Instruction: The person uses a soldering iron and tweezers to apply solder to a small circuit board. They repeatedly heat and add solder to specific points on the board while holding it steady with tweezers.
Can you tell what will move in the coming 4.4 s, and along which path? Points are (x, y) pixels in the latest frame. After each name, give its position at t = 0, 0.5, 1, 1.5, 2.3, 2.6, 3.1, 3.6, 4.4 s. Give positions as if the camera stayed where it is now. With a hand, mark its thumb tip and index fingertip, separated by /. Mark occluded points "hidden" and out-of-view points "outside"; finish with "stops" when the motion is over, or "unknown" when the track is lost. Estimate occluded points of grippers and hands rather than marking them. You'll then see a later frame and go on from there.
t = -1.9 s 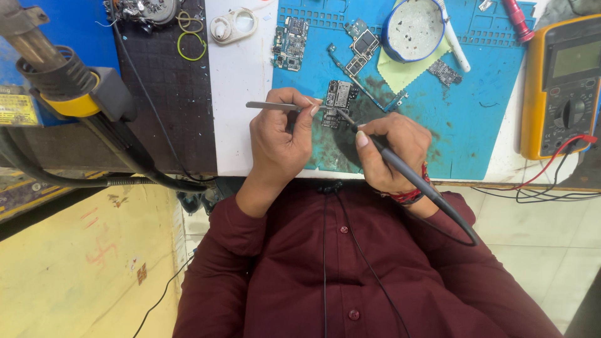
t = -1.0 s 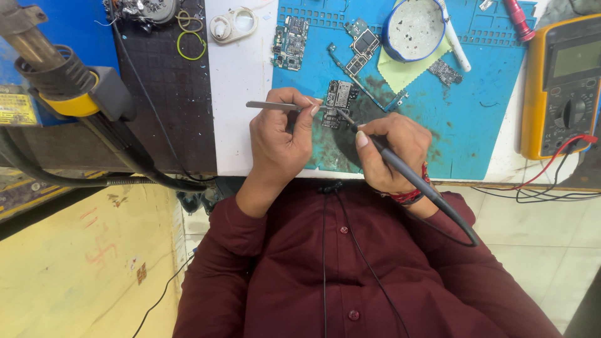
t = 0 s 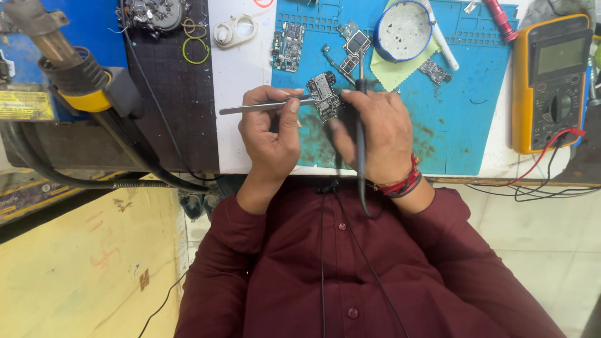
grey soldering iron: (361, 136) (354, 129) (440, 122) (434, 123) (418, 142) (405, 157) stops
metal tweezers: (264, 107) (257, 105) (325, 94) (352, 61) (265, 115) (282, 123) stops
left hand: (293, 101)/(282, 95) (287, 99)/(273, 90) (347, 88)/(346, 66) (375, 56)/(378, 41) (295, 107)/(294, 101) (309, 116)/(307, 111) stops
right hand: (337, 122)/(346, 91) (338, 115)/(346, 83) (425, 95)/(444, 71) (412, 99)/(434, 76) (390, 115)/(398, 104) (370, 131)/(378, 129) (364, 133)/(374, 134) stops

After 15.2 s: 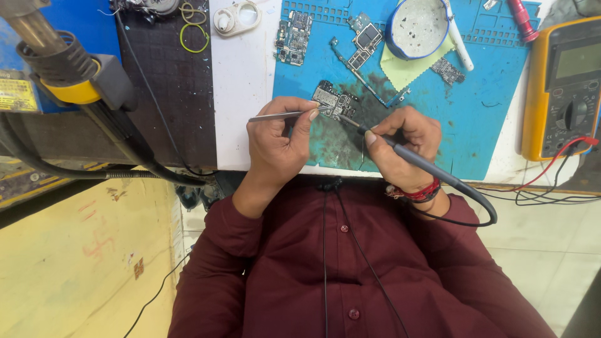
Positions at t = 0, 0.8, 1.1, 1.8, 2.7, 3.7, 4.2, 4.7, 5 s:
grey soldering iron: (412, 159) (403, 149) (372, 155) (397, 160) (395, 165) stops
small black circuit board with silver shield: (334, 100) (334, 100) (335, 99) (325, 110) stops
right hand: (372, 134)/(381, 134) (379, 125)/(385, 115) (355, 131)/(355, 114) (367, 124)/(377, 115) (362, 135)/(372, 133) stops

